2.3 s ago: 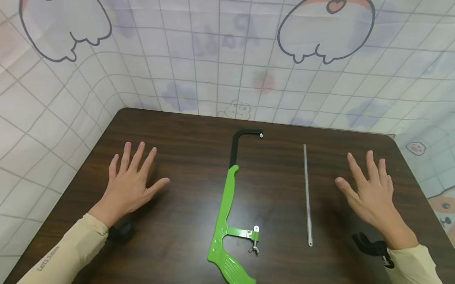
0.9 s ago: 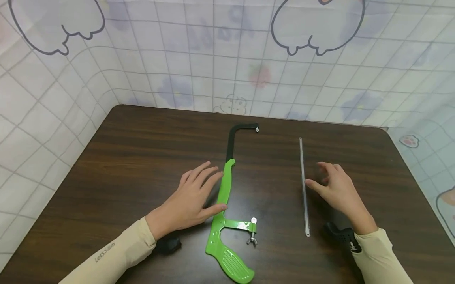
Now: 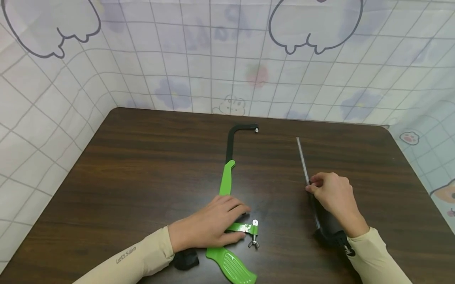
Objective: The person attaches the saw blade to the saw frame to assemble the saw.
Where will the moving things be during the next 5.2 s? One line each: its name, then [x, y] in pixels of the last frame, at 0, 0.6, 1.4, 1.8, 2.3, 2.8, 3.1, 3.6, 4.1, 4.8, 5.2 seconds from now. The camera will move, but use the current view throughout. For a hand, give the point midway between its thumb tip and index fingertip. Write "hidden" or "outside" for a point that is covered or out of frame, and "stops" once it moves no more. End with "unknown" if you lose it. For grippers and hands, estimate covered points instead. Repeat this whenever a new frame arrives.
thin silver saw blade: [308, 182] [310, 186] [308, 185] [308, 186] [300, 185] [284, 171] [278, 170] [272, 171] [267, 172] stops
left hand: [247, 218] [247, 220] [249, 226] stops
right hand: [304, 183] [308, 182] [305, 184] [304, 186] [296, 183] [281, 170] [276, 169] [269, 169] [265, 170] stops

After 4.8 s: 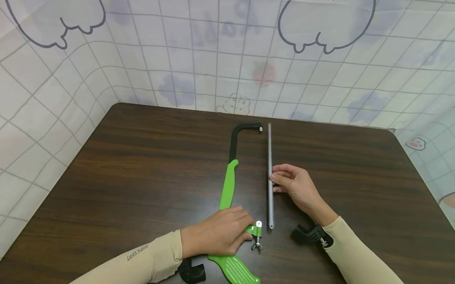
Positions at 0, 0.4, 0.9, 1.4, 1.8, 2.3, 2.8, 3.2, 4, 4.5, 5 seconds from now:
right hand: [268, 172] [268, 171] [266, 171] [266, 171] [266, 171] [267, 170] [268, 170] [267, 171] [267, 173] [266, 175] [261, 178]

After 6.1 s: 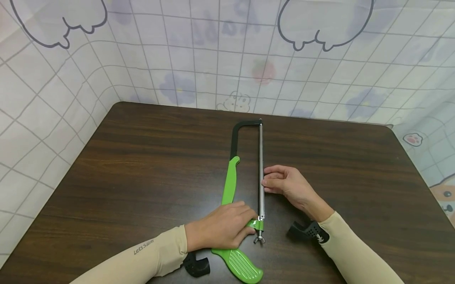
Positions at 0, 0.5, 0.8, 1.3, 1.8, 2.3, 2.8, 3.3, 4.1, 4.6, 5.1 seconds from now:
right hand: [261, 175] [261, 175] [260, 175] [260, 176] [260, 176] [261, 178] [260, 178] [261, 178] [268, 190] [267, 212] [267, 233]

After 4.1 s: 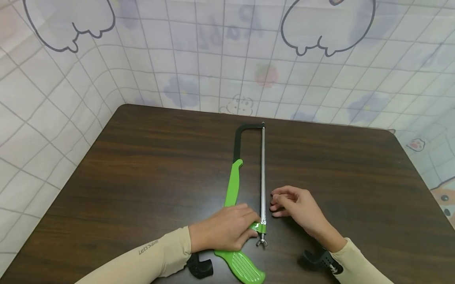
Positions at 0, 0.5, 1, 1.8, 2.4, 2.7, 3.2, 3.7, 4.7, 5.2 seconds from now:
right hand: [270, 193] [269, 215] [269, 235] [268, 236] [268, 238] [267, 239] [269, 236] [269, 233] [269, 232] [276, 235]

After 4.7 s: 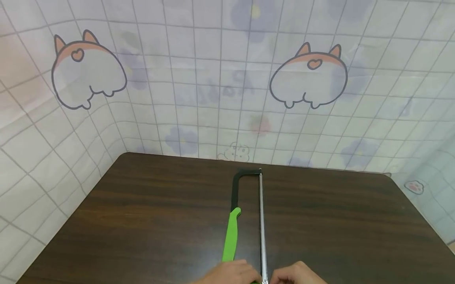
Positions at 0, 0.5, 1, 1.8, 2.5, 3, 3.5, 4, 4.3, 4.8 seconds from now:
thin silver saw blade: [262, 226] [262, 226] [263, 225] [262, 222] [262, 222] [262, 221] [262, 220] [262, 218] [262, 216] [263, 213]
left hand: outside outside [257, 282] outside [255, 283] [257, 281] [257, 281] [257, 280] [259, 277] [262, 274]

